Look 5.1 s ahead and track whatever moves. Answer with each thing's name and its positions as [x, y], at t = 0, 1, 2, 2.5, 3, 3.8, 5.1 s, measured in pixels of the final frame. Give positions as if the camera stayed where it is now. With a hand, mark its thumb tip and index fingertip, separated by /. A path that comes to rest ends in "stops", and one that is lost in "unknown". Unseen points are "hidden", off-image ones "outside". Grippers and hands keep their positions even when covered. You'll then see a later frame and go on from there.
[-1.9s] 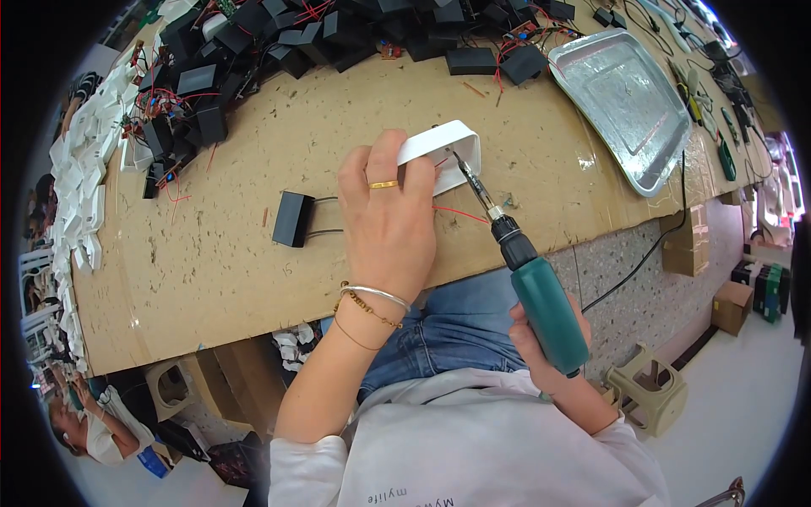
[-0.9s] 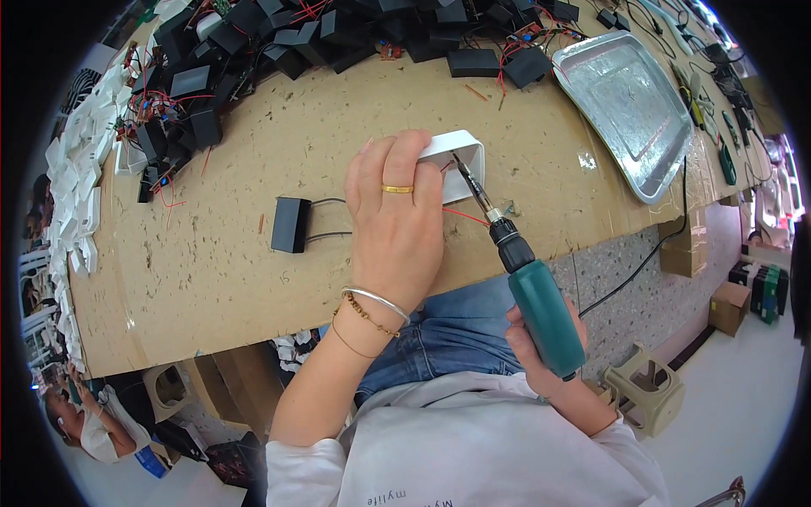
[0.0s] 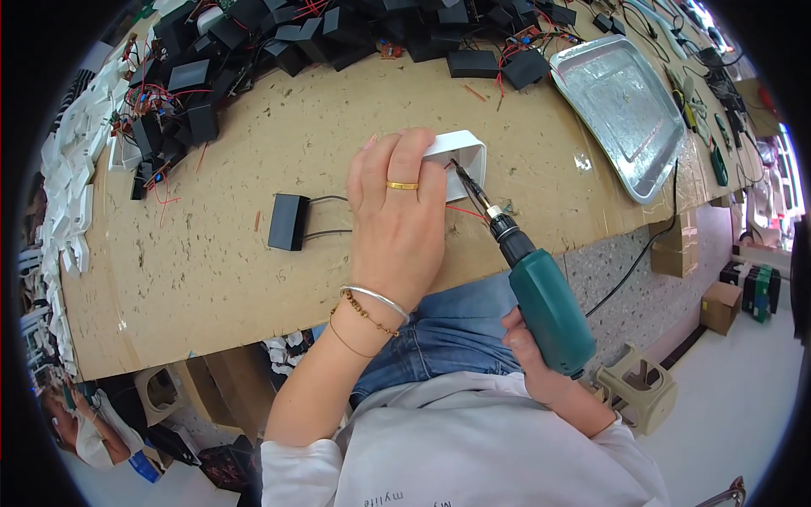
green soldering gun: [536, 279] [537, 278] [542, 291] [593, 334] [587, 324] [568, 320] [536, 285]
right hand: [500, 335]/[518, 306] [499, 342]/[508, 317] [498, 349]/[514, 315] [530, 386]/[535, 325] [535, 383]/[542, 316] [516, 366]/[528, 323] [497, 338]/[517, 303]

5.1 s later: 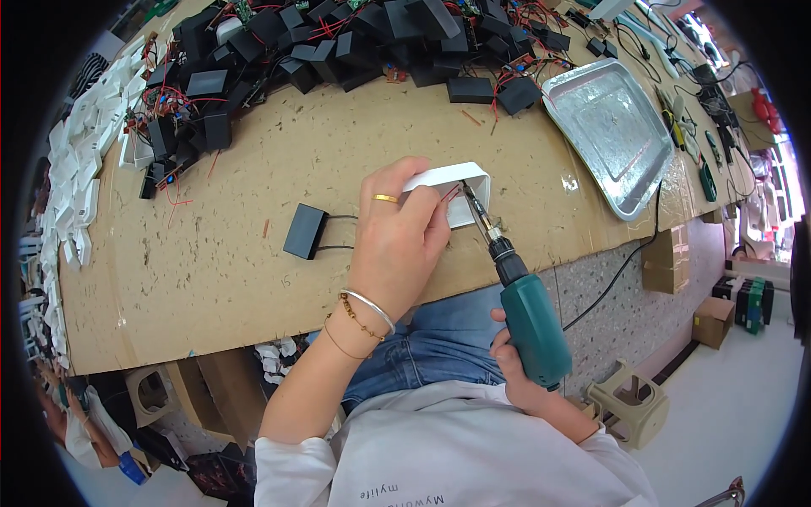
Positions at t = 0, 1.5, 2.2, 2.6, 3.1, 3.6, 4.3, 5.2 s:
green soldering gun: [525, 298] [538, 297] [584, 341] [588, 331] [590, 320] [592, 287] [560, 226] hidden
white plastic case: [445, 196] [448, 197] [449, 196] [444, 196] [446, 198] [289, 377] hidden hidden
left hand: [437, 207]/[431, 208] [441, 210]/[436, 205] [445, 208]/[439, 201] [441, 212]/[437, 200] [438, 239]/[428, 163] [293, 406]/[280, 348] [100, 215]/[89, 219] [86, 180]/[82, 182]
right hand: [488, 347]/[507, 315] [510, 351]/[506, 319] [538, 391]/[532, 334] [548, 385]/[545, 325] [561, 372]/[545, 316] [558, 332]/[553, 280] [521, 278]/[537, 225] [666, 229]/[681, 220]

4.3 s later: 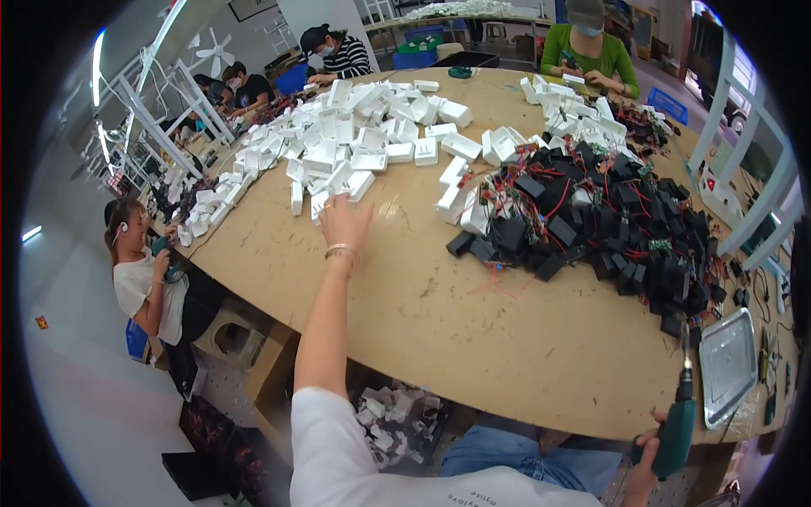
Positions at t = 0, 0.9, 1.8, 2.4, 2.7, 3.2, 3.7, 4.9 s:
green soldering gun: [681, 418] hidden [723, 421] [719, 435] [716, 426] [711, 418] [696, 404] [710, 438]
white plastic case: hidden [339, 170] [414, 277] [638, 362] [646, 340] stops
black capacitor with wired circuit board: hidden hidden hidden hidden hidden [528, 257] [587, 343] [662, 421]
left hand: [374, 209]/[355, 198] [350, 160]/[340, 155] [423, 285]/[402, 265] [617, 369]/[631, 342] [621, 316]/[627, 288] [551, 194]/[558, 193] [608, 258]/[618, 257] [668, 398]/[670, 394]
right hand: [652, 441]/[669, 416] [728, 442]/[739, 436] [698, 437]/[708, 421] [696, 448]/[709, 421] [693, 443]/[703, 420] [688, 438]/[696, 415] [654, 426]/[672, 403] [660, 434]/[679, 421]

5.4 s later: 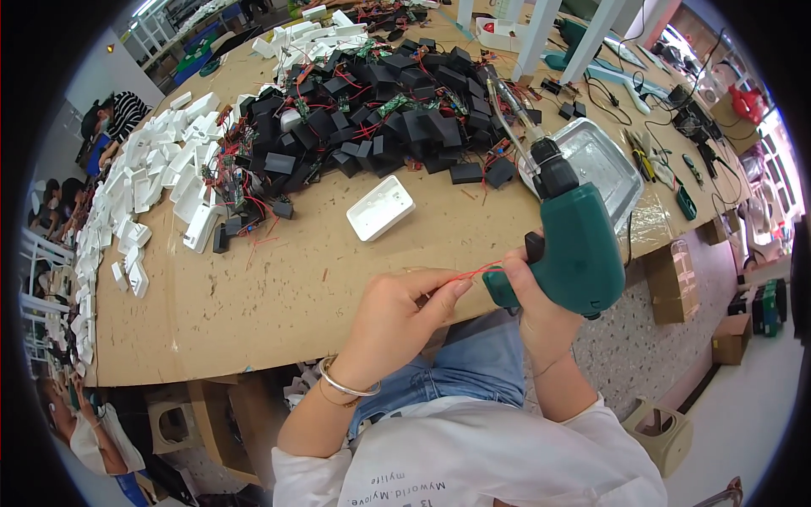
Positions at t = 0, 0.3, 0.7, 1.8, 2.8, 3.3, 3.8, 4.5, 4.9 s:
green soldering gun: [573, 226] [583, 226] [560, 218] [562, 279] [540, 341] [516, 340] [509, 337] stops
white plastic case: [380, 208] [380, 208] [380, 208] [437, 248] [452, 240] stops
black capacitor with wired circuit board: [450, 289] [438, 313] [281, 271] [335, 268] [348, 277] stops
left hand: [461, 287]/[465, 280] [453, 274]/[459, 269] [345, 202]/[338, 207] [425, 264]/[415, 269] [441, 261]/[438, 253] stops
right hand: [508, 265]/[532, 231] [507, 260]/[532, 228] [507, 258]/[527, 225] [518, 313]/[530, 282] [510, 363]/[515, 347] [500, 360]/[506, 353] [488, 367]/[501, 342] [485, 373]/[498, 352] [485, 373]/[496, 352]

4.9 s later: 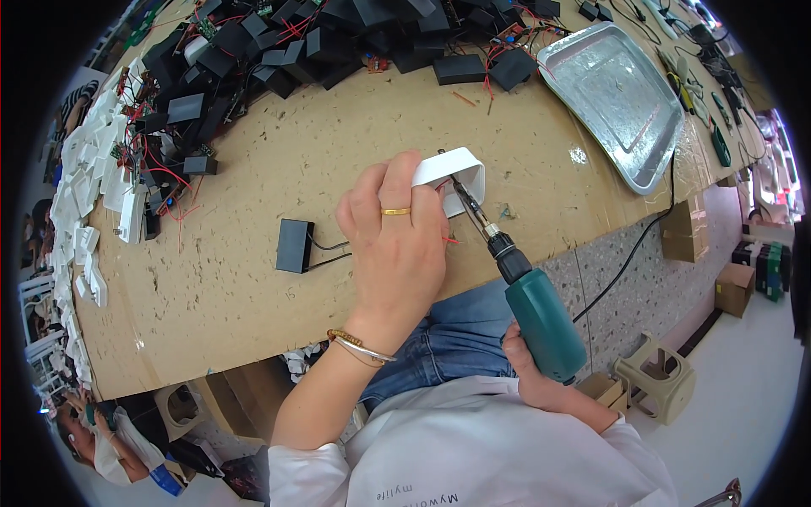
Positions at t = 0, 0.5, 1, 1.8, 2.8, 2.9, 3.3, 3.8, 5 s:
green soldering gun: [532, 294] [536, 300] [541, 309] [562, 328] [556, 320] [559, 318] [568, 319] [560, 315] [551, 283]
white plastic case: [442, 185] [442, 184] [442, 183] [424, 188] [449, 176] [456, 170] [474, 178] stops
black capacitor with wired circuit board: [294, 246] [294, 246] [294, 246] [293, 247] [315, 247] [317, 245] [327, 245] stops
left hand: [435, 203]/[427, 192] [434, 206]/[427, 194] [434, 204]/[427, 193] [416, 240]/[397, 225] [452, 193]/[445, 192] [462, 189]/[451, 184] [472, 185]/[469, 185] [470, 189]/[468, 180] [467, 184]/[466, 177]
right hand: [496, 347]/[510, 318] [500, 349]/[512, 326] [504, 355]/[513, 337] [521, 364]/[525, 355] [518, 357]/[525, 338] [521, 354]/[529, 335] [529, 349]/[534, 334] [520, 351]/[533, 324] [518, 328]/[543, 291]

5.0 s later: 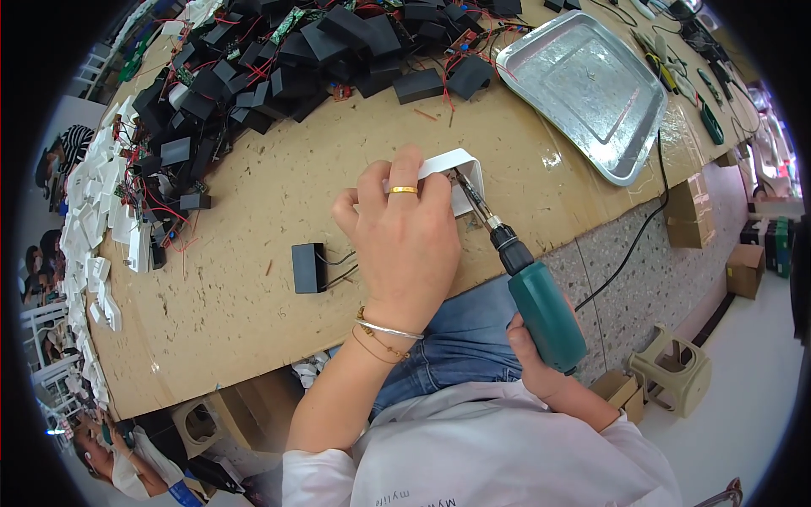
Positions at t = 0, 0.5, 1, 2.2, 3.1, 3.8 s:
green soldering gun: [533, 286] [535, 282] [535, 280] [586, 313] [602, 283] [612, 242]
white plastic case: [440, 185] [441, 185] [440, 185] [440, 185] [436, 190] [275, 397]
left hand: [434, 197]/[432, 192] [431, 198]/[432, 193] [433, 197]/[431, 192] [434, 198]/[429, 197] [445, 231]/[417, 163] [284, 406]/[273, 397]
right hand: [502, 334]/[526, 295] [499, 335]/[515, 309] [501, 330]/[514, 316] [543, 352]/[540, 343] [575, 327]/[566, 285] [586, 272]/[580, 231]

